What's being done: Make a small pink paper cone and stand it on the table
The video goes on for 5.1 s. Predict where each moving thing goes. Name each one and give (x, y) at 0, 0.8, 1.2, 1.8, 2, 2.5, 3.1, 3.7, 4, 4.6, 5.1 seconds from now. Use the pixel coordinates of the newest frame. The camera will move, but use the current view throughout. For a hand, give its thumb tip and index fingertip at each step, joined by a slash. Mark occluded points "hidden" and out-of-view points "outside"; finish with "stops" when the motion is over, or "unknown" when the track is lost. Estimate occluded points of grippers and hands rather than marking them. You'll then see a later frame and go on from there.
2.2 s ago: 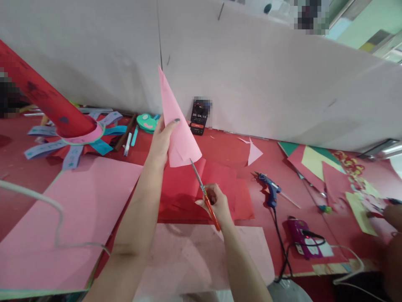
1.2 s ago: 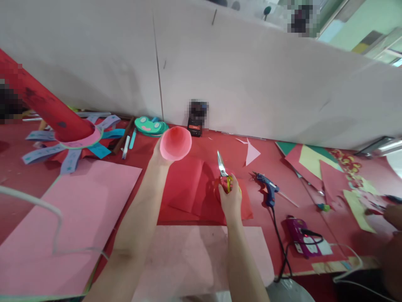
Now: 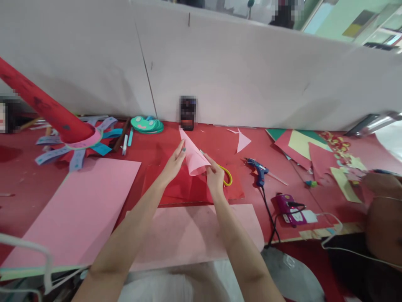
pink paper cone: (193, 156) (185, 158) (187, 158) (186, 156) (186, 155) (186, 160) (189, 153) (185, 153) (186, 156) stops
left hand: (187, 148)/(189, 143) (186, 171)/(190, 170) (191, 172)/(189, 170) (189, 168)/(187, 169) (188, 167)/(186, 168) (179, 163)/(180, 164) (193, 170)/(193, 176) (188, 168)/(190, 173) (188, 166)/(189, 173) stops
right hand: (207, 165)/(203, 154) (197, 173)/(191, 162) (200, 174)/(193, 159) (195, 171)/(189, 166) (192, 171)/(189, 168) (193, 166)/(194, 170) (195, 166)/(194, 168) (192, 168)/(195, 163) (192, 167)/(192, 166) stops

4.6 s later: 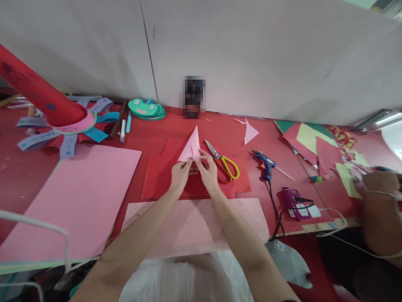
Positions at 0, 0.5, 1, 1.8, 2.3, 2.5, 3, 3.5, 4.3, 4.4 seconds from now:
left hand: (192, 157)/(194, 163) (195, 158)/(192, 166) (193, 158)/(194, 164) (193, 161)/(191, 157) (188, 160)/(192, 157) (190, 160)/(193, 157) (193, 159)/(193, 158) (191, 158)/(191, 159) (192, 159)/(193, 158) (190, 157)/(189, 152)
right hand: (198, 160)/(198, 159) (197, 159)/(200, 158) (205, 157)/(206, 153) (206, 159)/(204, 153) (204, 159)/(201, 154) (201, 159)/(200, 152) (200, 158)/(199, 159) (209, 154)/(207, 157) (199, 158)/(197, 159) (200, 157)/(198, 158)

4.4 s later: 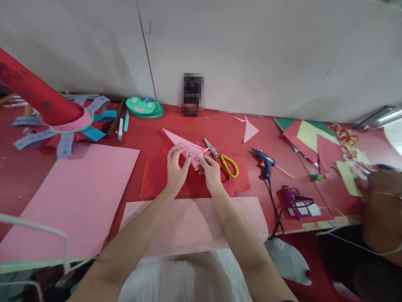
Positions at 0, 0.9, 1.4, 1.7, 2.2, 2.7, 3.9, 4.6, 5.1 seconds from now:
pink paper cone: (187, 147) (181, 147) (181, 147) (181, 148) (182, 148) (179, 148) (181, 148) (175, 149) (175, 148)
left hand: (188, 155)/(187, 151) (186, 150)/(183, 147) (188, 151)/(184, 147) (188, 152)/(185, 148) (188, 152)/(186, 148) (185, 150)/(182, 148) (189, 153)/(184, 148) (179, 148)/(178, 147) (183, 149)/(179, 148)
right hand: (199, 156)/(197, 157) (199, 155)/(197, 159) (203, 154)/(203, 161) (203, 154)/(203, 162) (202, 155)/(204, 164) (201, 155)/(201, 165) (203, 154)/(202, 161) (194, 161)/(192, 160) (191, 161)/(193, 165)

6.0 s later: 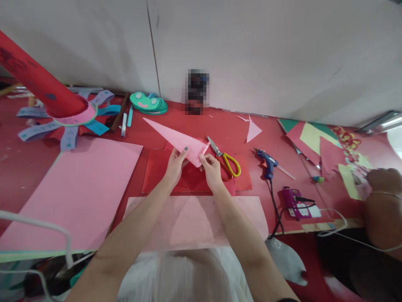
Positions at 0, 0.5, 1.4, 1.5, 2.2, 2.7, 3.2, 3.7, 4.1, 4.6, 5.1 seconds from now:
left hand: (187, 147)/(186, 145) (190, 151)/(189, 144) (187, 146)/(184, 144) (187, 147)/(184, 144) (194, 153)/(191, 149) (191, 149)/(189, 147) (197, 153)/(190, 148) (191, 150)/(189, 148) (192, 150)/(189, 148) (192, 150)/(185, 146) (196, 154)/(188, 149)
right hand: (199, 155)/(200, 162) (207, 152)/(205, 157) (203, 154)/(204, 161) (205, 152)/(204, 160) (212, 148)/(209, 153) (212, 150)/(208, 157) (212, 150)/(211, 151) (214, 150)/(208, 155) (216, 150)/(210, 157) (209, 151)/(207, 155) (209, 151)/(209, 155)

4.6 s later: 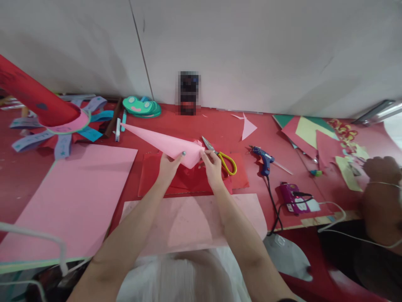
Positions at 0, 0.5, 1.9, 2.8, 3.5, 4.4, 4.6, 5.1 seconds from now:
pink paper cone: (173, 147) (174, 148) (175, 149) (181, 148) (176, 146) (178, 153) stops
left hand: (185, 151)/(179, 148) (189, 155)/(182, 150) (190, 155)/(184, 151) (191, 157)/(184, 147) (184, 152)/(177, 144) (189, 155)/(183, 144) (186, 153)/(179, 143) (181, 152)/(177, 145)
right hand: (202, 152)/(201, 156) (202, 151)/(203, 156) (204, 151)/(207, 152) (210, 149)/(211, 148) (215, 147)/(210, 145) (208, 149)/(209, 153) (212, 148)/(209, 153) (215, 146)/(203, 149)

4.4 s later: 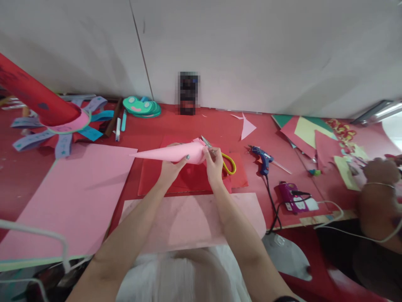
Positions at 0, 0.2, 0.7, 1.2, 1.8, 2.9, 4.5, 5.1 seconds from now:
left hand: (189, 155)/(183, 144) (186, 152)/(179, 142) (181, 151)/(177, 145) (180, 151)/(179, 142) (190, 154)/(184, 144) (174, 146)/(173, 145) (184, 151)/(180, 147) (183, 149)/(180, 147)
right hand: (208, 149)/(208, 153) (212, 147)/(208, 153) (214, 145)/(203, 149) (207, 150)/(202, 153) (206, 149)/(203, 149) (209, 149)/(205, 145) (210, 148)/(206, 144) (207, 146)/(201, 154)

